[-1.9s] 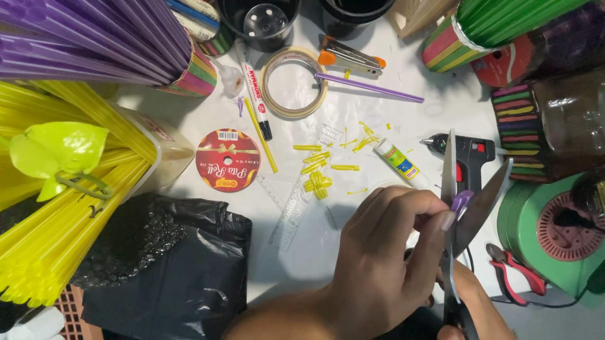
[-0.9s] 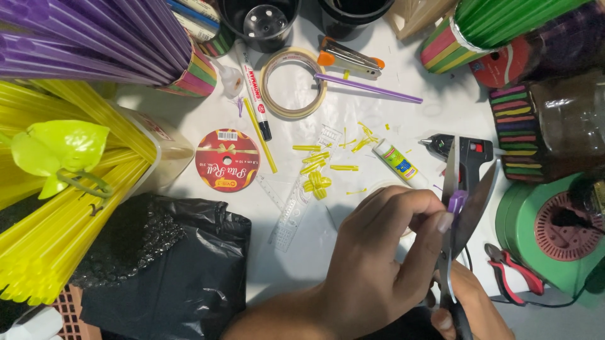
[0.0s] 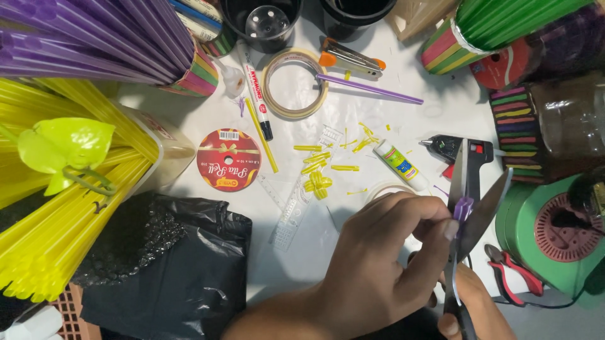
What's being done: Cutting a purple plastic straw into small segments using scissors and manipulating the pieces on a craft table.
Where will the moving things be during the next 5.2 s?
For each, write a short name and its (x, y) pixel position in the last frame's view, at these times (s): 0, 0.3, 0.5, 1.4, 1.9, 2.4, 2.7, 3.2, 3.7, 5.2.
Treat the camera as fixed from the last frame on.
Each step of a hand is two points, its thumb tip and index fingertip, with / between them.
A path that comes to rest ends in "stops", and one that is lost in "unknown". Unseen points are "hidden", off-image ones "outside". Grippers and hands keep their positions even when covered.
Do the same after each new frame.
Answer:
left hand: (449, 227)/(445, 220) (447, 227)/(444, 222) (448, 232)/(445, 226) (453, 239)/(450, 232) (453, 240)/(448, 233) (453, 242)/(450, 234) (451, 242)/(448, 233) (439, 219)/(439, 216) (445, 218)/(440, 216) (441, 224)/(436, 224)
right hand: (450, 318)/(413, 277) (445, 311)/(414, 264) (451, 321)/(409, 261) (454, 315)/(411, 270) (457, 315)/(413, 278) (453, 313)/(415, 275) (450, 305)/(415, 275) (457, 325)/(422, 285) (452, 320)/(410, 288) (448, 311)/(423, 298)

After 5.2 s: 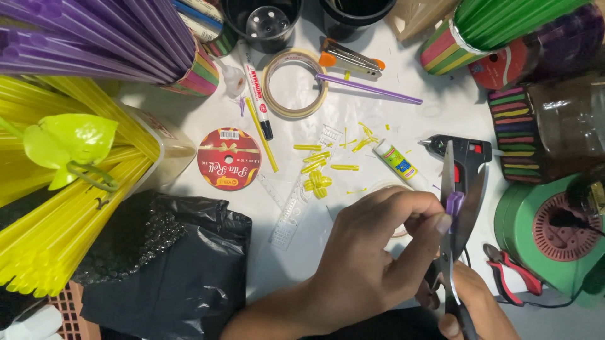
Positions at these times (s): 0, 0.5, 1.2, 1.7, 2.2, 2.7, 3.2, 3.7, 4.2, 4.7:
short purple straw piece: (454, 204) (454, 206) (454, 212) (453, 215) (452, 216) (453, 217) (445, 195) (451, 197) (450, 195) (450, 202)
left hand: (441, 222)/(436, 222) (442, 224)/(437, 224) (444, 232)/(438, 229) (446, 235)/(437, 236) (445, 236)/(440, 237) (444, 236)/(441, 237) (431, 210)/(425, 215) (435, 213)/(432, 213) (435, 214)/(433, 212) (436, 217)/(431, 220)
right hand: (448, 310)/(423, 297) (450, 310)/(431, 301) (454, 320)/(429, 302) (453, 316)/(427, 299) (451, 311)/(413, 284) (449, 308)/(427, 297) (450, 324)/(408, 287) (446, 317)/(416, 302) (446, 309)/(411, 270) (449, 323)/(419, 248)

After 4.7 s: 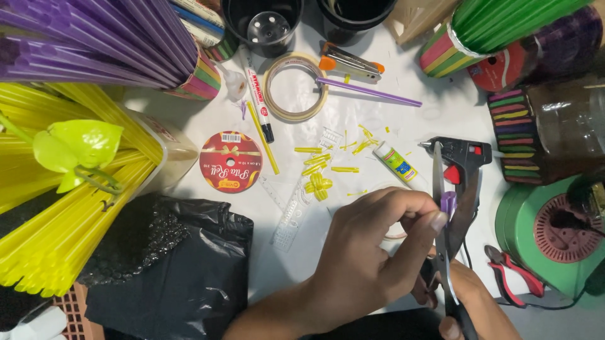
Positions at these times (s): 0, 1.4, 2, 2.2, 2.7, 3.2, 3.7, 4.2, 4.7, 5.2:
short purple straw piece: (448, 203) (457, 202) (454, 201) (453, 203) (454, 205) (455, 209) (458, 211) (456, 213) (455, 215) (458, 218)
left hand: (435, 218)/(430, 221) (441, 219)/(437, 221) (440, 218)/(434, 221) (439, 219)/(433, 223) (440, 220)/(433, 224) (443, 223)/(438, 224) (446, 227)/(438, 234) (446, 227)/(440, 234) (447, 232)/(442, 233) (449, 233)/(445, 237)
right hand: (449, 323)/(420, 249) (454, 323)/(422, 300) (453, 314)/(411, 266) (453, 315)/(427, 300) (456, 317)/(418, 248) (456, 321)/(417, 289) (460, 315)/(429, 305) (461, 317)/(431, 300) (458, 318)/(433, 301) (465, 315)/(434, 296)

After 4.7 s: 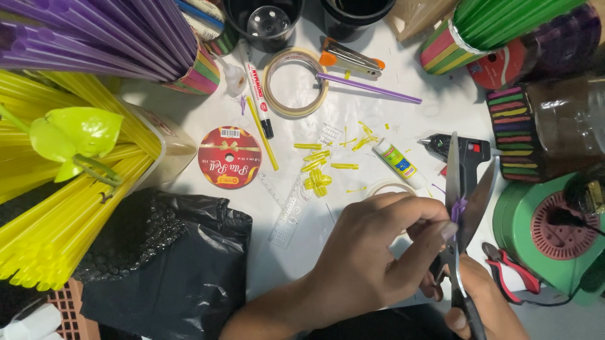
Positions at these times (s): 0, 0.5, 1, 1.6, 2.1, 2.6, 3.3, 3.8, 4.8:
black-handled scissors: (454, 248) (455, 247) (454, 246) (455, 246) (456, 246) (446, 258) stops
short purple straw piece: (458, 211) (460, 213) (459, 212) (460, 215) (461, 213) (451, 198) (455, 202) (450, 202) (447, 208)
left hand: (450, 227)/(444, 229) (452, 229)/(447, 233) (451, 228)/(445, 234) (453, 231)/(447, 235) (455, 227)/(448, 237) (438, 213)/(432, 219) (439, 216)/(431, 220) (436, 216)/(430, 222) (437, 220)/(431, 228)
right hand: (459, 314)/(433, 298) (465, 311)/(433, 293) (461, 309)/(431, 294) (461, 305)/(431, 293) (463, 310)/(428, 293) (457, 323)/(413, 296) (453, 315)/(406, 281) (450, 312)/(423, 299) (454, 316)/(427, 302)

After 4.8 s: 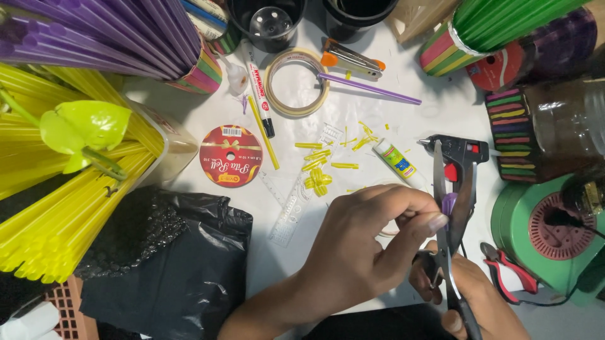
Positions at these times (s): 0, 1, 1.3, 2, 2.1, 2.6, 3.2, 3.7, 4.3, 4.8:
black-handled scissors: (446, 253) (446, 249) (448, 249) (447, 247) (446, 249) (448, 248) (451, 247) (451, 248) (534, 264) (585, 237)
short purple straw piece: (448, 205) (444, 205) (445, 208) (442, 210) (441, 210) (445, 213) (448, 215) (448, 217) (422, 216) (440, 227)
left hand: (438, 217)/(432, 225) (438, 219)/(430, 227) (440, 221)/(428, 232) (437, 222)/(427, 235) (437, 225)/(427, 235) (441, 228)/(429, 237) (444, 231)/(433, 236) (446, 232)/(436, 236) (414, 226)/(409, 229) (445, 237)/(447, 236)
right hand: (454, 312)/(427, 300) (456, 308)/(432, 296) (458, 308)/(433, 295) (458, 308)/(437, 294) (457, 309)/(433, 294) (455, 310)/(434, 292) (458, 311)/(432, 295) (457, 310)/(434, 293) (459, 298)/(462, 283) (435, 238)/(486, 225)

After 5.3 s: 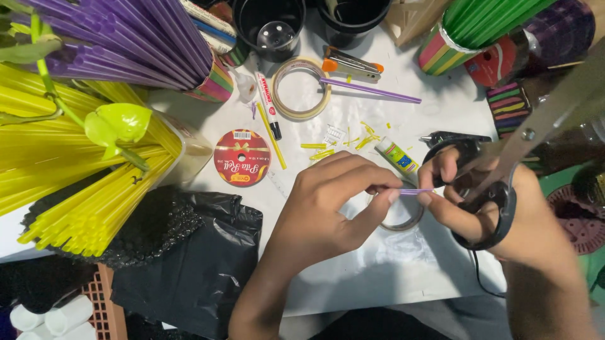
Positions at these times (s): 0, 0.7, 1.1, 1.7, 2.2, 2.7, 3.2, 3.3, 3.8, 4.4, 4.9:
black-handled scissors: (522, 140) (573, 202) (558, 247) (559, 198) (569, 205) (567, 203) (486, 213) (452, 237) (440, 248) stops
short purple straw piece: (410, 192) (417, 172) (412, 184) (420, 201) (429, 184) (430, 186) (413, 176) (408, 175) (430, 178) (436, 184) (433, 186)
left hand: (399, 191)/(402, 190) (395, 177)/(392, 190) (408, 168)/(404, 195) (422, 190)/(416, 197) (425, 192)/(419, 193) (423, 192)/(416, 199) (406, 183)/(404, 193) (403, 182)/(401, 193) (423, 191)/(418, 194) (429, 197)/(425, 199) (427, 199)/(422, 201)
right hand: (425, 197)/(455, 198) (436, 173)/(481, 177) (425, 196)/(474, 202) (432, 207)/(463, 204) (430, 200)/(463, 206) (434, 201)/(469, 203) (453, 273)/(442, 256) (451, 301)/(430, 286) (465, 334)/(439, 317) (463, 327)/(437, 311) (456, 316)/(433, 304)

